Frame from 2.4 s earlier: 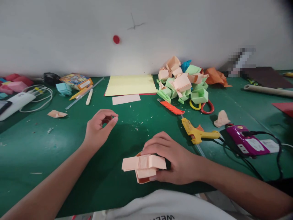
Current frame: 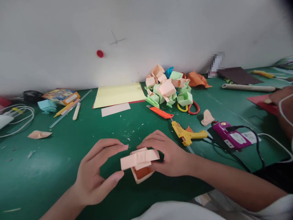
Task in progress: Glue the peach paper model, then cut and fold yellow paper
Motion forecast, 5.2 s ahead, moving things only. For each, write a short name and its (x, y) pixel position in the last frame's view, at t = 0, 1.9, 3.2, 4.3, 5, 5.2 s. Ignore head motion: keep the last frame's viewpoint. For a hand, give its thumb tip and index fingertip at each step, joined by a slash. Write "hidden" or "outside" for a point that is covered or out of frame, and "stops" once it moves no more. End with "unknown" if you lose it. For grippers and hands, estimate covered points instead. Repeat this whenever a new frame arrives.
peach paper model: (141, 163) (138, 174) (141, 168) stops
left hand: (120, 168)/(126, 150) (122, 188)/(127, 168) (138, 177)/(139, 170) (135, 175)/(139, 168) (134, 173)/(139, 165) (135, 173)/(139, 166)
right hand: (150, 162)/(139, 153) (143, 183)/(142, 169) (153, 172)/(146, 167) (139, 183)/(143, 160) (142, 177)/(141, 164) (142, 176)/(141, 163)

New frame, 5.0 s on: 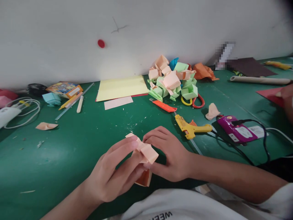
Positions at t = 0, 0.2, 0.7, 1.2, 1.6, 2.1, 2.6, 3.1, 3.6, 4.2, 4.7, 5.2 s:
left hand: (137, 162)/(142, 155) (138, 162)/(141, 155) (132, 165)/(141, 159) (135, 157)/(140, 159) (131, 165)/(142, 157) (127, 164)/(141, 154) (130, 158)/(144, 158) (130, 158)/(143, 159) (130, 158)/(141, 156) (125, 156)/(139, 149) (129, 157)/(143, 151) (130, 157)/(144, 151)
right hand: (145, 165)/(144, 154) (144, 165)/(143, 153) (146, 164)/(144, 154) (143, 165)/(145, 152) (145, 160)/(146, 152) (146, 159)/(147, 149) (144, 162)/(145, 148) (143, 160)/(146, 151) stops

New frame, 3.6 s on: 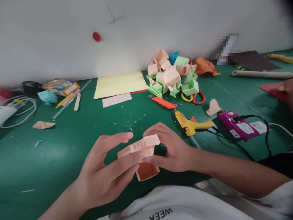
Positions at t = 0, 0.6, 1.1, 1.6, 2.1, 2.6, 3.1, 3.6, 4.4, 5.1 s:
peach paper model: (146, 155) (146, 155) (146, 156) (146, 156) (146, 155) (145, 156) (147, 152) (149, 166) (150, 157) (150, 164)
left hand: (128, 157)/(140, 155) (124, 155)/(137, 148) (127, 155)/(142, 149) (128, 155)/(143, 149) (125, 157)/(139, 148) (113, 135)/(115, 136) (95, 118)/(91, 115) (69, 116)/(67, 115) (69, 113)/(69, 119) (107, 149)/(107, 139)
right hand: (143, 161)/(146, 149) (144, 160)/(147, 149) (144, 160)/(146, 149) (144, 160)/(147, 149) (144, 160)/(147, 148) (145, 162)/(147, 150) (148, 156)/(149, 146) (155, 178)/(145, 157) (168, 175)/(138, 143) (161, 162)/(150, 153)

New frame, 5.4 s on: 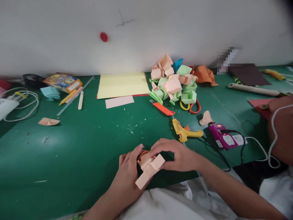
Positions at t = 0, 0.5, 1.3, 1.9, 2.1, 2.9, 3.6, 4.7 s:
peach paper model: (149, 168) (145, 147) (140, 146) stops
white marker pen: (81, 100) (81, 100) (81, 100) (81, 100) (81, 100) (81, 100) (78, 100) (159, 117)
left hand: (146, 172)/(143, 147) (139, 148)/(144, 138) (138, 158)/(133, 133) (136, 152)/(137, 136) (136, 153)/(137, 137) (86, 115)/(85, 114) (78, 109)/(78, 105) (128, 117)/(126, 91)
right hand: (157, 168)/(150, 158) (152, 149)/(149, 140) (150, 155)/(144, 131) (148, 152)/(140, 133) (147, 152)/(140, 133) (157, 161)/(151, 134) (158, 147)/(150, 130) (141, 110)/(147, 117)

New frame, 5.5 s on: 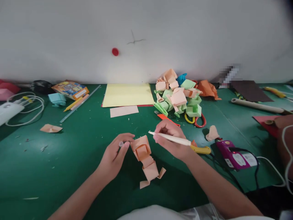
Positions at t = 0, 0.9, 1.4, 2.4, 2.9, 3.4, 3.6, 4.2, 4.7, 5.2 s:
peach paper model: (146, 161) (148, 165) (149, 165) (147, 177) (147, 177) (149, 164) (143, 163) (133, 152) (131, 146) (193, 73)
white marker pen: (171, 138) (163, 145) (163, 149) (157, 165) (147, 160) (102, 123) (98, 120) (98, 120) (97, 120) (92, 118)
translucent marker cap: (121, 144) (125, 149) (126, 148) (129, 160) (130, 162) (94, 132) (90, 130) (91, 130) (90, 130) (86, 126)
left hand: (126, 141)/(132, 143) (132, 145)/(138, 150) (132, 145)/(138, 150) (134, 156)/(132, 163) (130, 158)/(128, 163) (100, 131)/(94, 139) (95, 128)/(90, 136) (97, 127)/(91, 135) (96, 126)/(90, 135) (87, 125)/(87, 120)
right hand: (154, 136)/(157, 136) (147, 148)/(154, 151) (147, 154)/(152, 156) (146, 172)/(146, 165) (131, 159)/(140, 165) (165, 185)/(147, 151) (156, 177)/(141, 147) (144, 159)/(130, 140) (138, 152)/(130, 133) (193, 81)/(199, 61)

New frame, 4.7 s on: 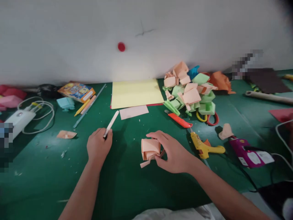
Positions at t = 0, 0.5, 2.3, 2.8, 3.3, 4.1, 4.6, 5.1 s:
peach paper model: (150, 150) (213, 71) (194, 72) stops
white marker pen: (111, 123) (105, 123) hidden (85, 131) stops
translucent marker cap: (106, 134) (101, 130) hidden (90, 138) stops
left hand: (110, 130)/(106, 139) (102, 129)/(101, 123) unknown
right hand: (157, 156)/(147, 137) (213, 79)/(222, 55) (210, 93)/(213, 80) unknown

